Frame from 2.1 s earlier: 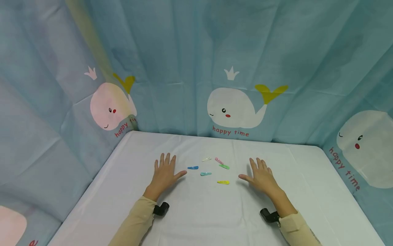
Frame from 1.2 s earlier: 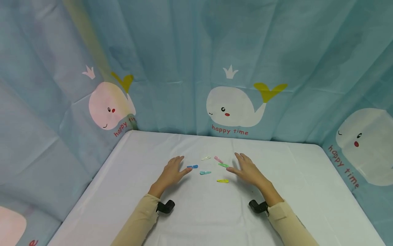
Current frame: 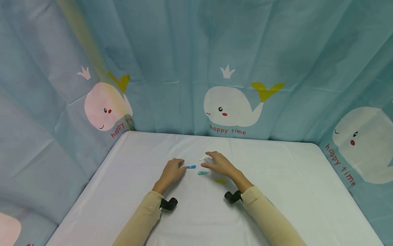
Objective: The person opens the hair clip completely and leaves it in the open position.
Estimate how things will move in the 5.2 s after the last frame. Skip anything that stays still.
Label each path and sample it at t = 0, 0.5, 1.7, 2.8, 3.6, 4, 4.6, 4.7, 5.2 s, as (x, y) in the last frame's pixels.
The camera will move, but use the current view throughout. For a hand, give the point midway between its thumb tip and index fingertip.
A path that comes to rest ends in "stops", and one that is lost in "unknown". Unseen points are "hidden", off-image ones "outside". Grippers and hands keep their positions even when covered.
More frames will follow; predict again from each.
left hand: (181, 166) (183, 168) (184, 170) (187, 171) (189, 168) (189, 167) stops
right hand: (200, 160) (191, 164) (191, 169) (193, 169) (194, 167) (195, 166) stops

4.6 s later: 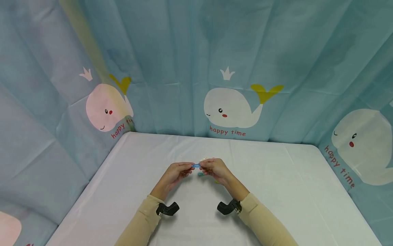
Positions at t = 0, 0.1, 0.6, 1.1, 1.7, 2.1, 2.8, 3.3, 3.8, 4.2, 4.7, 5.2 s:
blue hair clip: (196, 165) (196, 165) (196, 165) (196, 164) (196, 163) (196, 162) (195, 161) (191, 161) (187, 161) (185, 163) (183, 166) (183, 170)
left hand: (189, 166) (189, 165) (189, 164) (188, 164) (188, 163) (188, 162) (187, 161) (183, 161) (180, 161) (176, 165) (173, 168) (174, 172)
right hand: (195, 166) (195, 165) (195, 164) (195, 165) (195, 163) (195, 163) (194, 161) (191, 161) (187, 161) (185, 163) (183, 167) (183, 170)

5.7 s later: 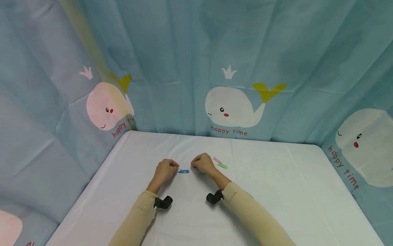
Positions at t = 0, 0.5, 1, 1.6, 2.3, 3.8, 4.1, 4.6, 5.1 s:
left hand: (173, 169) (183, 160) (196, 160) (197, 160) (197, 159) (200, 161) (201, 162) stops
right hand: (187, 166) (201, 157) (205, 155) (205, 157) (204, 157) (208, 159) (209, 161) (209, 164) (209, 165)

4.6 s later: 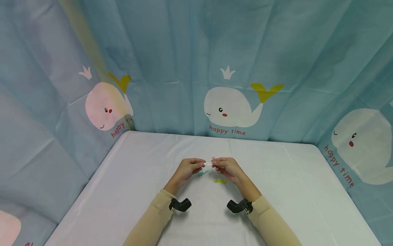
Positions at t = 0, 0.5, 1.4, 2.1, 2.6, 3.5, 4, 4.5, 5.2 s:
white hair clip: (209, 163) (208, 163) (209, 163) (208, 163) (207, 162) (206, 162) (205, 162) (202, 163) (197, 164)
left hand: (200, 164) (200, 164) (200, 163) (199, 164) (199, 163) (198, 163) (197, 163) (195, 164) (189, 164)
right hand: (208, 163) (208, 164) (208, 163) (206, 163) (206, 162) (206, 161) (205, 163) (202, 163) (197, 165)

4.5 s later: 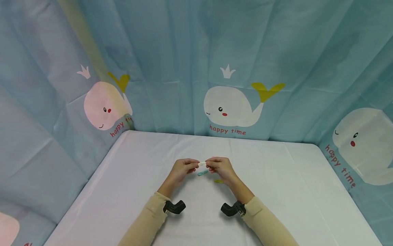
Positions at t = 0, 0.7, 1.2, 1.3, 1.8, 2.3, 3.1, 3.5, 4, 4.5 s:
white hair clip: (202, 163) (197, 164) (192, 162) (192, 161) (190, 161) (189, 163) (187, 165) stops
left hand: (195, 164) (188, 165) (184, 163) (183, 162) (182, 162) (181, 163) (179, 165) (183, 158) (195, 156) (206, 162)
right hand: (202, 163) (197, 165) (192, 163) (192, 162) (190, 161) (189, 164) (189, 165) (196, 160) (207, 155) (210, 158)

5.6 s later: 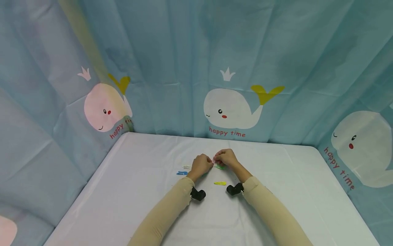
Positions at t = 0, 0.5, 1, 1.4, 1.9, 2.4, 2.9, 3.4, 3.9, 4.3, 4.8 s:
right hand: (211, 158) (212, 158) (212, 160) (212, 164) (212, 167) (212, 170) (212, 168) (213, 168) (212, 168) (211, 168) (210, 166)

